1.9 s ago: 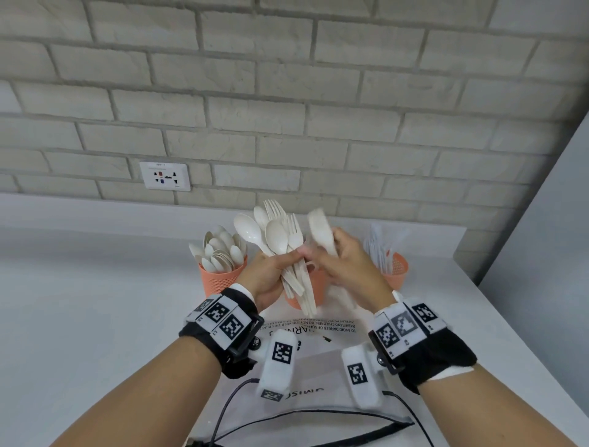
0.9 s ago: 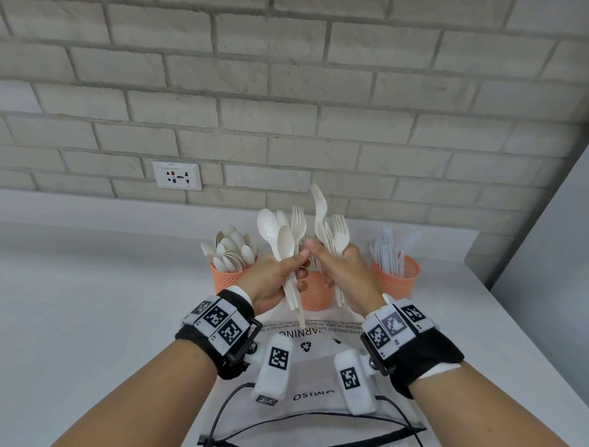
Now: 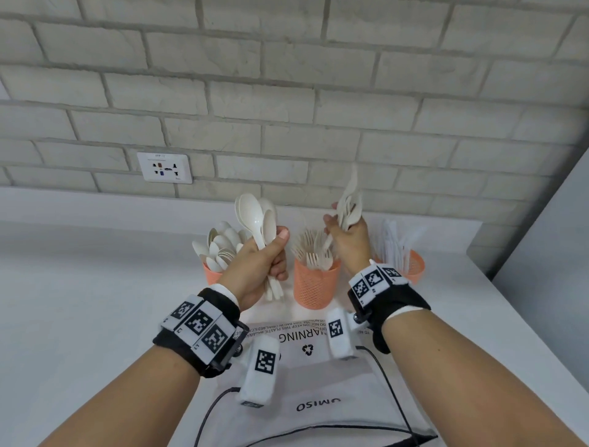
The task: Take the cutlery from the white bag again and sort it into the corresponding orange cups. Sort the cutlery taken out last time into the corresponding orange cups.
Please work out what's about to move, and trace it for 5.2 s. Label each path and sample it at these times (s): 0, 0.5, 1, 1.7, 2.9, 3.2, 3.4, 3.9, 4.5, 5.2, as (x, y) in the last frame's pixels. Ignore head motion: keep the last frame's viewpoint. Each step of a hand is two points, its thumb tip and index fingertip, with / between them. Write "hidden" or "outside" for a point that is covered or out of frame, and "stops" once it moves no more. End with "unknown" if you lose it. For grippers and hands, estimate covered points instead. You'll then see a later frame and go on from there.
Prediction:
white plastic bag with black zipper: (315, 387) (315, 387) (315, 387) (315, 387) (315, 387) (315, 387) (315, 387) (323, 347) (305, 342) (313, 364)
bunch of white plastic cutlery, mostly spoons: (263, 241) (266, 245) (282, 233) (267, 207) hidden hidden hidden hidden hidden hidden
bunch of white plastic forks: (345, 210) (312, 249) hidden hidden hidden hidden hidden hidden hidden hidden
left hand: (287, 231)/(287, 236) (285, 252)/(289, 238) (279, 254)/(280, 226) (245, 268)/(201, 223) (239, 265)/(207, 225) (245, 274)/(235, 269) (283, 413)/(274, 381) (255, 328)/(286, 327) (271, 339)/(295, 316) (290, 363)/(320, 350)
right hand: (327, 218)/(332, 208) (321, 226)/(314, 225) (257, 226)/(255, 229) (260, 189)/(262, 194) (241, 229)/(236, 225) (240, 236)/(235, 242) (266, 318)/(272, 333) (345, 403)/(323, 391) (314, 355)/(317, 336) (382, 402)/(377, 407)

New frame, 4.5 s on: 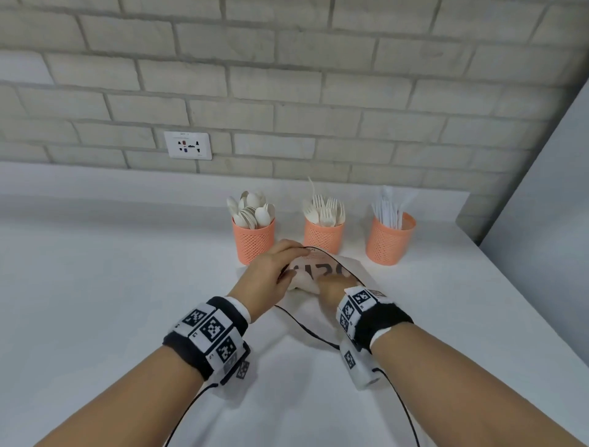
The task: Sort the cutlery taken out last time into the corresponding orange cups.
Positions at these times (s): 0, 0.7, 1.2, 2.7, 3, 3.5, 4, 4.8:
white plastic bag with black zipper: (315, 290) (322, 299) (326, 315) stops
small bunch of white plastic cutlery: hidden (359, 277) (338, 233) (346, 209) (349, 208) (338, 208) (323, 205) (286, 200)
white plastic knife: hidden hidden hidden (373, 192) (421, 185) hidden hidden hidden
left hand: (292, 269)/(310, 251) (307, 286)/(329, 280) (349, 252)/(348, 260) (353, 209)/(360, 203) (356, 208)/(363, 204) (346, 212)/(353, 199) (334, 212)/(332, 199) (291, 208)/(284, 187)
right hand: (323, 295)/(325, 283) (377, 306)/(373, 307) (348, 260)/(343, 239) (393, 205)/(387, 203) (414, 193)/(411, 201) (407, 187)/(404, 169) (332, 177)/(328, 176) (329, 191)/(323, 181)

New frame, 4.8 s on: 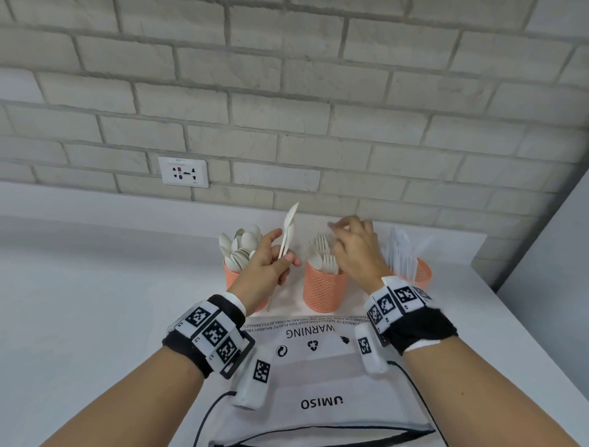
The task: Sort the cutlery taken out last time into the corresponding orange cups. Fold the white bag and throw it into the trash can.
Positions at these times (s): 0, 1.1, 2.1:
left hand: (290, 255)/(283, 229) (260, 275)/(226, 225) (253, 394)/(255, 388)
right hand: (334, 235)/(328, 221) (264, 238)/(261, 241) outside/(374, 419)

